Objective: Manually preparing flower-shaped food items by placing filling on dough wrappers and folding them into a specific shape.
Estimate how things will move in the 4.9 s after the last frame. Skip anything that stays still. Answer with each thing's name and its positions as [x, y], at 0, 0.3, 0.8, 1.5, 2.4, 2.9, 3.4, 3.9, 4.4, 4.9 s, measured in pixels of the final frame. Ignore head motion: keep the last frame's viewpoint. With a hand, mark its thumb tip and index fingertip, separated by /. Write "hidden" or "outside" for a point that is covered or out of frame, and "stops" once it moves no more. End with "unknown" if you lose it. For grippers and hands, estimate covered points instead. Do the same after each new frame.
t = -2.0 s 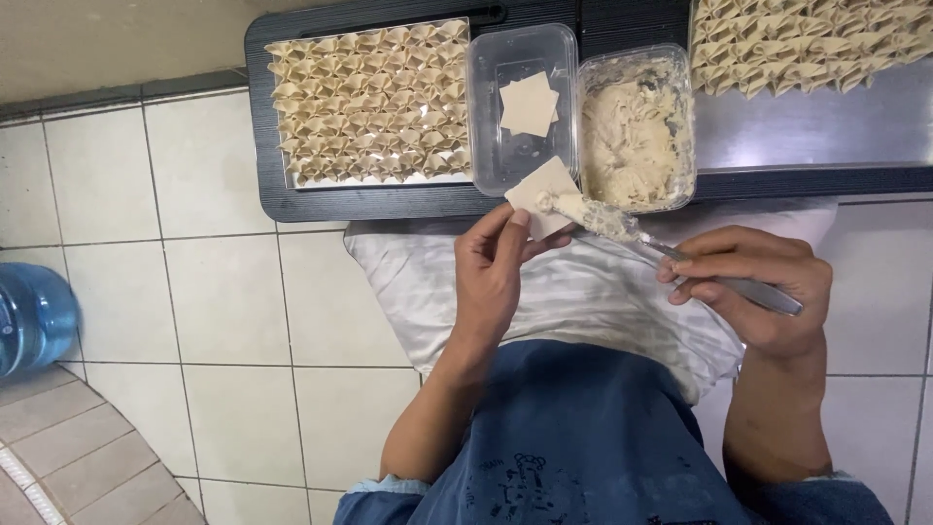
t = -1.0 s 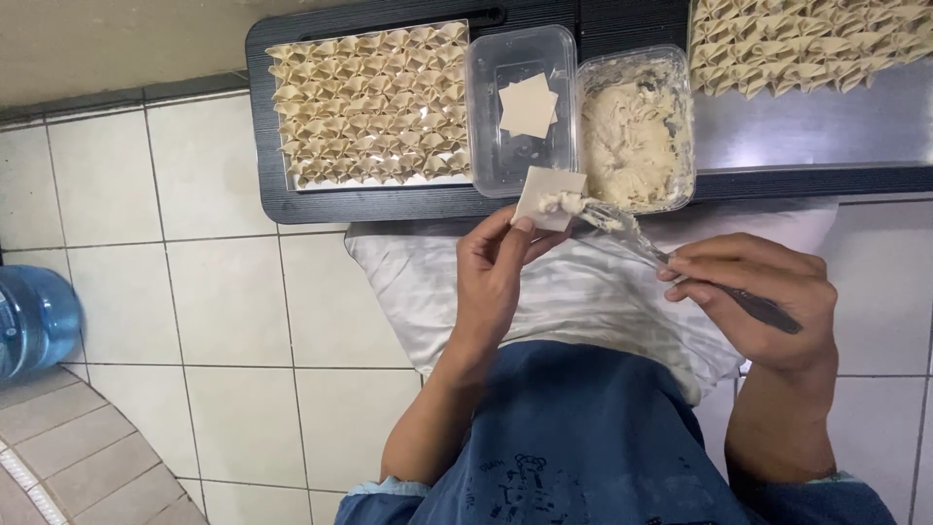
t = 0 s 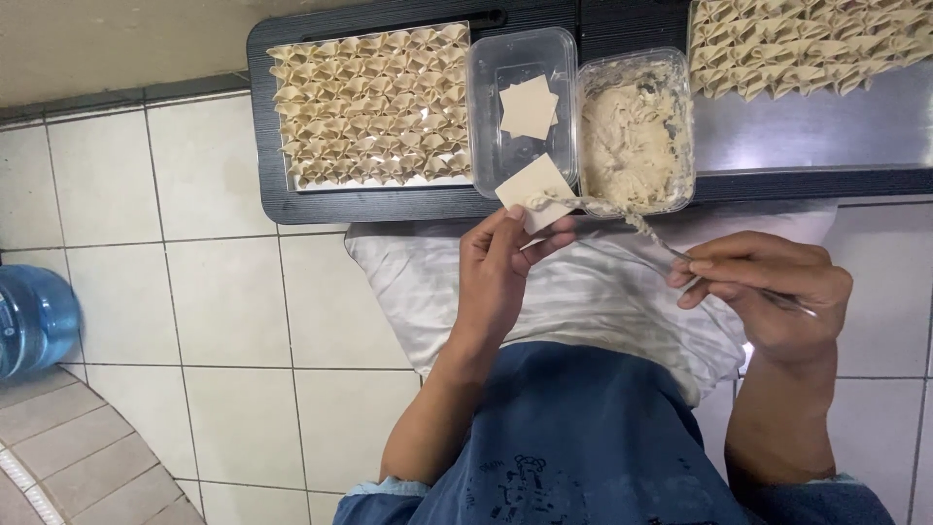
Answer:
square dough wrapper with filling: [536, 194] [535, 190] [536, 198] [557, 212] [563, 214] [559, 219] [564, 220] [570, 219] [568, 228] [571, 237]
metal fork: [682, 257] [766, 257] [678, 220] hidden hidden hidden hidden hidden hidden hidden
left hand: [515, 212]/[547, 212] [520, 214]/[546, 194] [515, 212]/[544, 201] [531, 222]/[557, 227] [574, 249]/[573, 209] [565, 236]/[565, 215] [572, 237]/[571, 211] [559, 235]/[558, 199] [556, 238]/[547, 209] [572, 245]/[548, 218]
right hand: [707, 282]/[701, 270] [767, 272]/[757, 257] [663, 244]/[661, 199] [579, 248]/[590, 224] [576, 210]/[585, 216] [578, 209]/[585, 217] [575, 209]/[585, 204] [582, 213]/[589, 192] [583, 227]/[592, 208] [587, 233]/[590, 223]

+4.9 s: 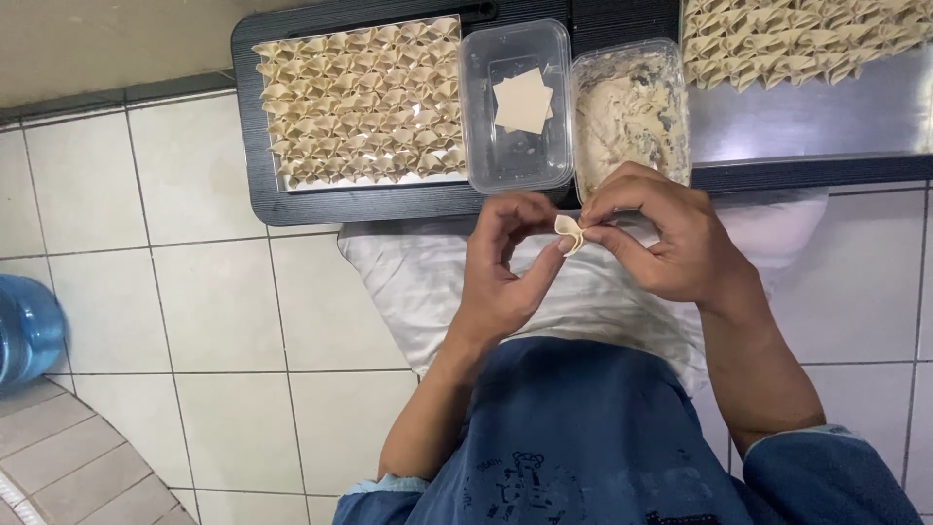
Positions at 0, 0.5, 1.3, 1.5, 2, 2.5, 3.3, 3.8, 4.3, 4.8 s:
square dough wrapper with filling: [569, 233] [573, 222] [579, 227] [579, 225] [583, 226] [587, 235] [584, 228] [564, 209] [563, 205] [558, 203]
left hand: [570, 241]/[545, 215] [563, 241]/[564, 233] [574, 247]/[580, 237] [574, 245]/[578, 235] [579, 249]/[582, 233] [588, 256]/[586, 239] [585, 256]/[583, 239] [550, 219]/[545, 211] stops
right hand: [584, 228]/[587, 219] [588, 220]/[597, 210] [595, 221]/[604, 219] [592, 219]/[601, 220] [595, 219]/[605, 218] [601, 229]/[616, 226] [599, 224]/[613, 226] [582, 222]/[600, 211] [579, 215]/[594, 198] [583, 209]/[587, 209]

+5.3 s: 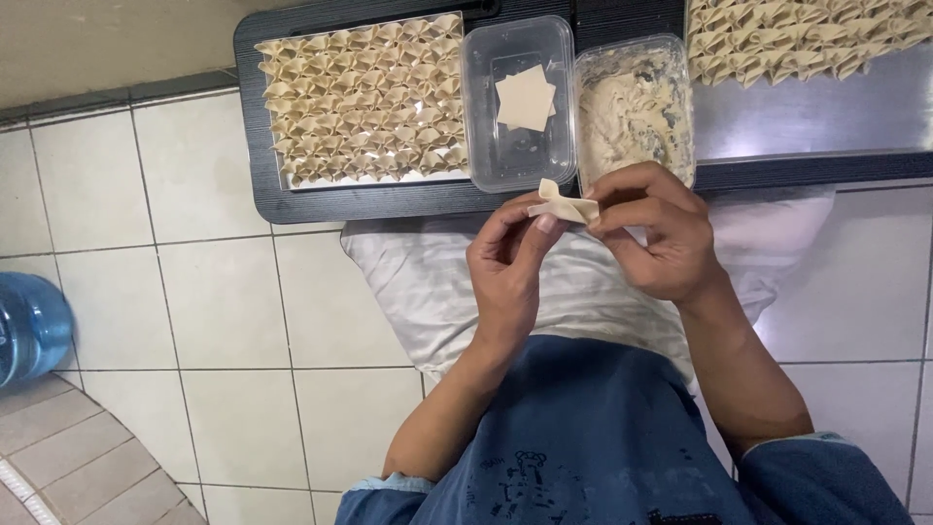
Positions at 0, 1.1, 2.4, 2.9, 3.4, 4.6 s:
square dough wrapper with filling: [566, 207] [570, 224] [577, 233] [585, 240] [579, 253] [582, 258]
left hand: [551, 219]/[549, 209] [566, 238]/[564, 227] [566, 241]/[567, 233] [573, 250]/[574, 239] [574, 258]/[567, 245] [576, 262]/[569, 249]
right hand: [586, 214]/[591, 225] [595, 226]/[591, 237] [589, 236]/[588, 236] [590, 239]/[606, 216] [585, 246]/[599, 220] [584, 248]/[610, 211]

